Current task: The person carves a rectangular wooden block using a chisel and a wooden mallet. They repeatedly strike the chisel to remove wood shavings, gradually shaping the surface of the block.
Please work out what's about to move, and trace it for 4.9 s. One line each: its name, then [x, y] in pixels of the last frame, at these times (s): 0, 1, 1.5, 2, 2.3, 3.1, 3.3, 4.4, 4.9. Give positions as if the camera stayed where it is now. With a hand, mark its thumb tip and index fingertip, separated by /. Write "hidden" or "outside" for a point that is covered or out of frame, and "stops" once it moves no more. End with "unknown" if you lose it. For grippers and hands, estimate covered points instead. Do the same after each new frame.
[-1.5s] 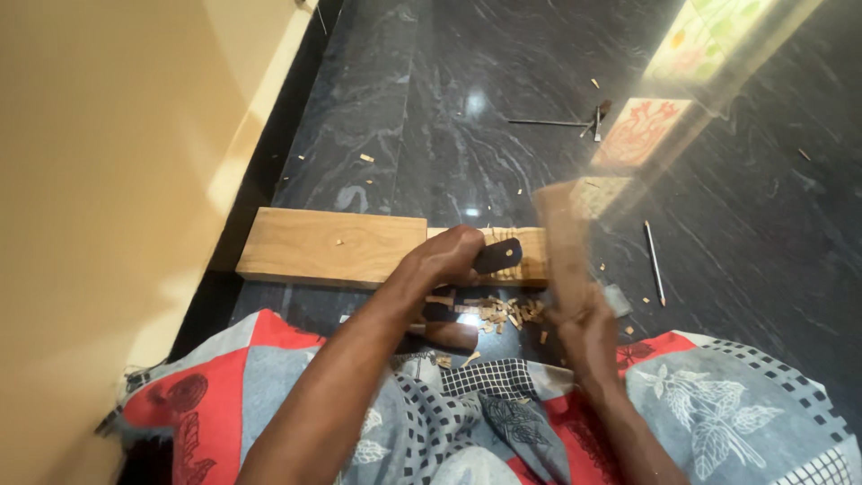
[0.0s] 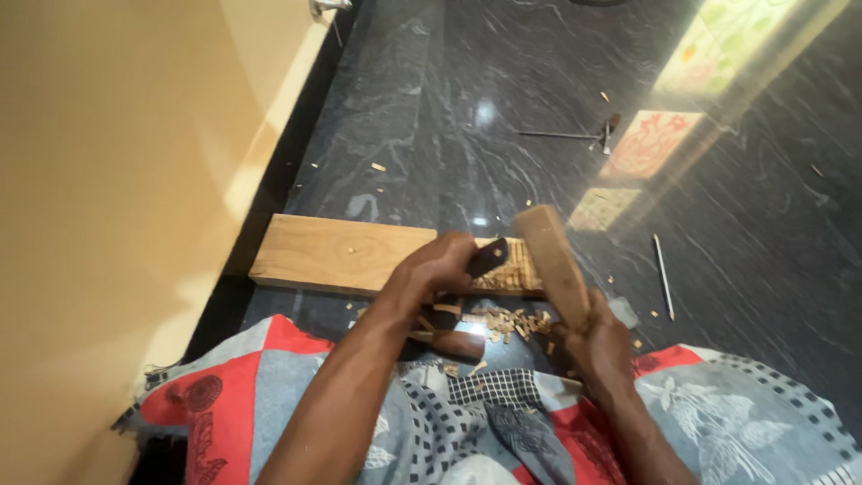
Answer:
wooden mallet: [555, 269] [568, 230] [571, 235] [649, 228] [674, 264] [728, 280] stops
flat dark metal chisel blade: [474, 265] [338, 206] [341, 218] [346, 226] [346, 222] [344, 220] [338, 223] [348, 218] [357, 224]
chisel with brown wooden handle: [434, 339] [434, 339] [434, 339] [434, 339] [434, 339] [434, 339] [434, 339] [591, 269] [570, 279]
left hand: [470, 279]/[473, 254] [346, 176]/[342, 184] [350, 192]/[351, 198] [356, 204]/[352, 208] [357, 199]/[362, 207] [353, 195]/[359, 204] [348, 197]/[353, 206] [366, 206]/[361, 214] [376, 215]/[370, 211]
right hand: [553, 324]/[578, 299] [553, 276]/[572, 253] [549, 278]/[562, 259] [632, 276]/[655, 257] [662, 305]/[693, 296] [717, 287]/[747, 294] [639, 285]/[658, 264] [591, 273]/[601, 277] [564, 291]/[570, 283]

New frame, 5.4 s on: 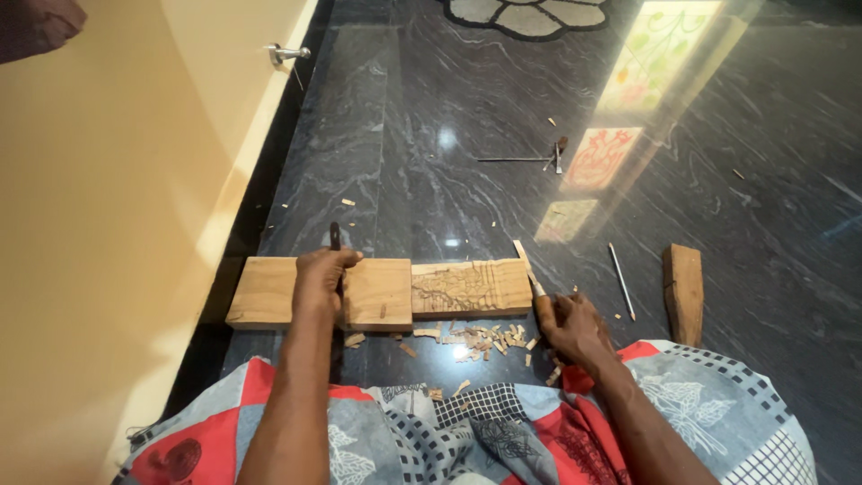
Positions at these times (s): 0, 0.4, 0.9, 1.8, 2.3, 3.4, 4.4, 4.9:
wooden mallet: [684, 292] [684, 292] [680, 291] [665, 295] [671, 290] [630, 254] [580, 280] [561, 287]
flat dark metal chisel blade: [338, 275] [360, 274] [474, 278] [384, 289] [485, 297] [471, 283] [468, 291] [469, 297]
left hand: [358, 255]/[351, 255] [383, 260]/[373, 259] [481, 280]/[483, 246] [377, 252]/[376, 251] [516, 288]/[510, 272] [488, 272]/[485, 271] [491, 291]/[484, 278] [498, 300]/[492, 291]
right hand: [539, 303]/[555, 305] [614, 300]/[634, 275] [651, 313]/[682, 308] [638, 318]/[648, 327] [659, 302]/[660, 299] [588, 304]/[615, 285] [544, 328]/[562, 320] [540, 333]/[558, 323]

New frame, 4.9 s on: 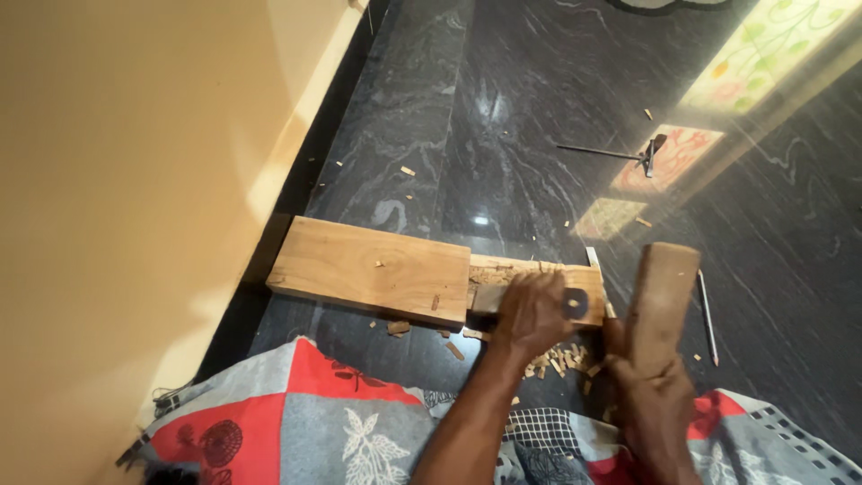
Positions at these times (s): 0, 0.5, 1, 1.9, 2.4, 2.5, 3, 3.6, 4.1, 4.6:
wooden mallet: [659, 317] [693, 316] [680, 314] [705, 290] [682, 276] [621, 283] [716, 287] [678, 290] [696, 289] [686, 294]
flat dark metal chisel blade: [533, 300] [545, 297] [542, 290] [542, 285] [540, 288] [538, 289] [542, 293] stops
left hand: [567, 312]/[562, 300] [602, 307]/[572, 284] [573, 283]/[567, 277] [568, 279]/[561, 250] [565, 287]/[560, 260] [565, 288]/[559, 261] [567, 294]/[562, 283] [568, 299]/[561, 283] [567, 300]/[562, 288] [563, 303]/[560, 292]
right hand: [613, 359]/[634, 351] [649, 357]/[673, 352] [637, 358]/[659, 351] [645, 335]/[686, 328] [633, 325]/[666, 309] [615, 338]/[645, 318] [637, 333]/[665, 321] [632, 337]/[654, 333] [637, 334]/[660, 328] [624, 332]/[638, 343]

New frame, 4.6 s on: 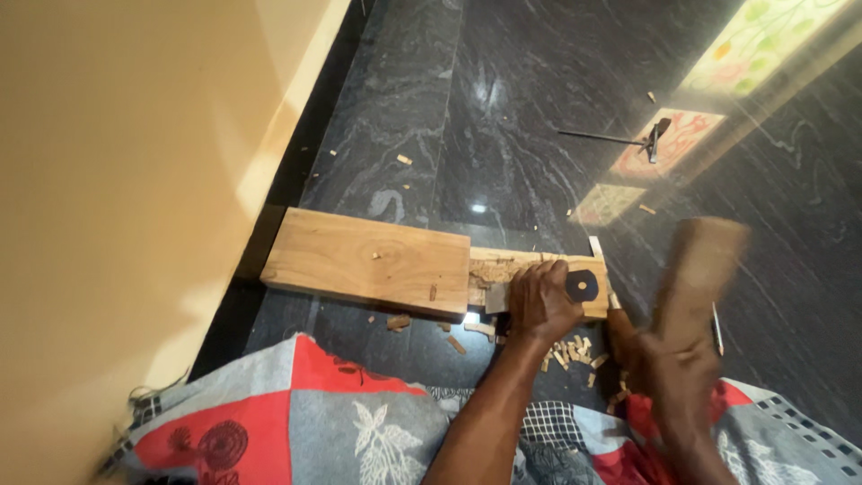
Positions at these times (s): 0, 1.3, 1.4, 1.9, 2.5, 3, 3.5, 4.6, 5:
wooden mallet: [692, 290] [719, 300] [719, 299] [659, 290] [708, 296] [673, 293] [709, 295] [755, 277] [793, 299]
left hand: [566, 298]/[563, 287] [581, 290]/[570, 277] [583, 282]/[569, 279] [577, 286]/[568, 277] [578, 290]/[567, 283] [566, 294]/[557, 286] [569, 302]/[563, 288] [574, 292]/[556, 287] [568, 289]/[555, 283]
right hand: [629, 327]/[642, 339] [673, 347]/[695, 341] [670, 347]/[695, 343] [642, 339]/[676, 326] [631, 335]/[657, 326] [622, 345]/[649, 337] [655, 340]/[681, 334] [651, 329]/[674, 324] [667, 310]/[672, 322]

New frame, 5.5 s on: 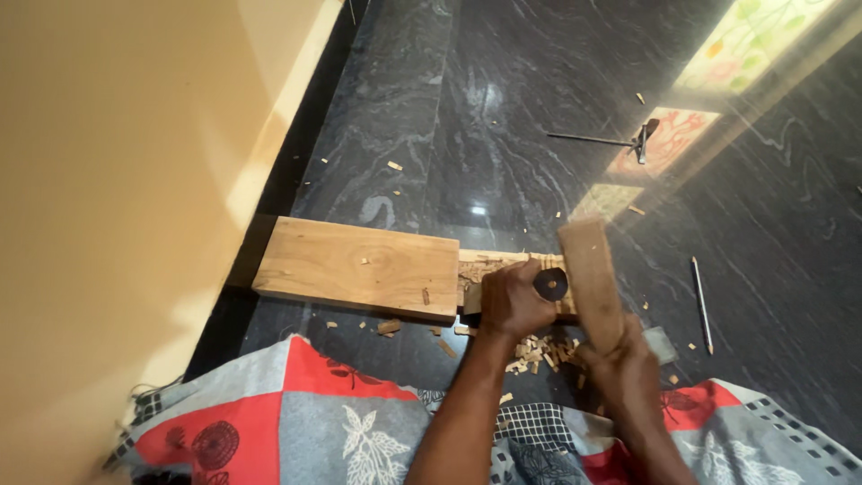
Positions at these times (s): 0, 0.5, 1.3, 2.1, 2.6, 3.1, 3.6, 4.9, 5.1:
wooden mallet: [593, 287] [739, 270] [583, 288] [664, 279] [687, 290] [672, 288] [690, 305] [680, 321] [681, 320]
flat dark metal chisel blade: [517, 291] [516, 288] [509, 292] [394, 226] [477, 304] [533, 318] [572, 316] [546, 304] [547, 302]
left hand: [559, 286]/[541, 283] [564, 287]/[538, 281] [556, 282]/[532, 283] [411, 215]/[411, 216] [524, 307]/[494, 257] [575, 318]/[576, 292] [605, 300]/[589, 309] [579, 302]/[578, 271] [579, 298]/[576, 266]
right hand: [598, 324]/[609, 329] [632, 313]/[642, 325] [586, 348]/[612, 316] [633, 328]/[659, 321] [651, 335]/[671, 327] [640, 334]/[651, 328] [649, 327]/[657, 331] stops

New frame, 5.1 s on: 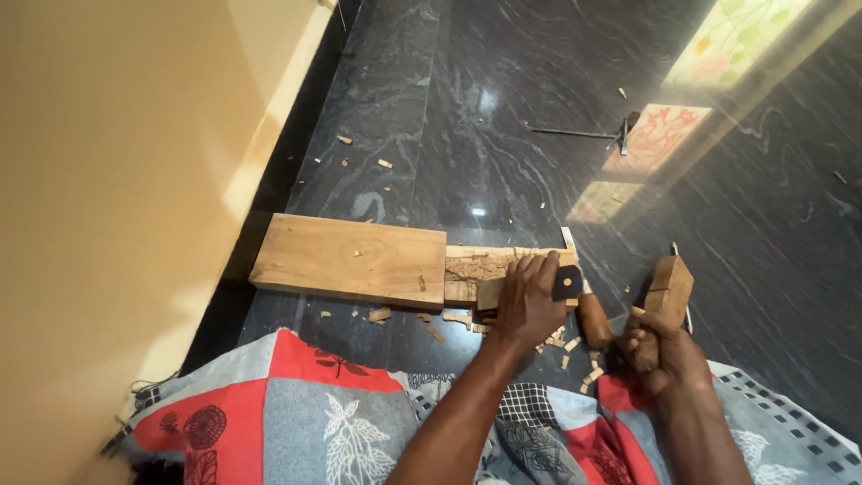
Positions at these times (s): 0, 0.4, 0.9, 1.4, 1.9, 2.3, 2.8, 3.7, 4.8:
wooden mallet: [664, 304] [663, 302] [664, 277] [736, 220] [575, 268] [713, 251] [690, 245] [699, 238] [664, 254]
flat dark metal chisel blade: [529, 288] [526, 281] [525, 278] [523, 272] [504, 281] [555, 281] [524, 274] [518, 273] [524, 280]
left hand: [560, 284]/[556, 253] [554, 276]/[550, 245] [549, 272]/[543, 240] [546, 268]/[537, 231] [531, 287]/[525, 243] [596, 299]/[579, 241] [550, 269]/[545, 234] [537, 283]/[534, 234] [552, 275]/[548, 238]
right hand: [637, 311]/[643, 316] [638, 309]/[640, 318] [629, 311]/[629, 311] [641, 268]/[665, 274] [594, 309]/[611, 285] [650, 289]/[679, 284] [635, 289]/[665, 286] [620, 296]/[624, 298] [628, 305]/[652, 296]

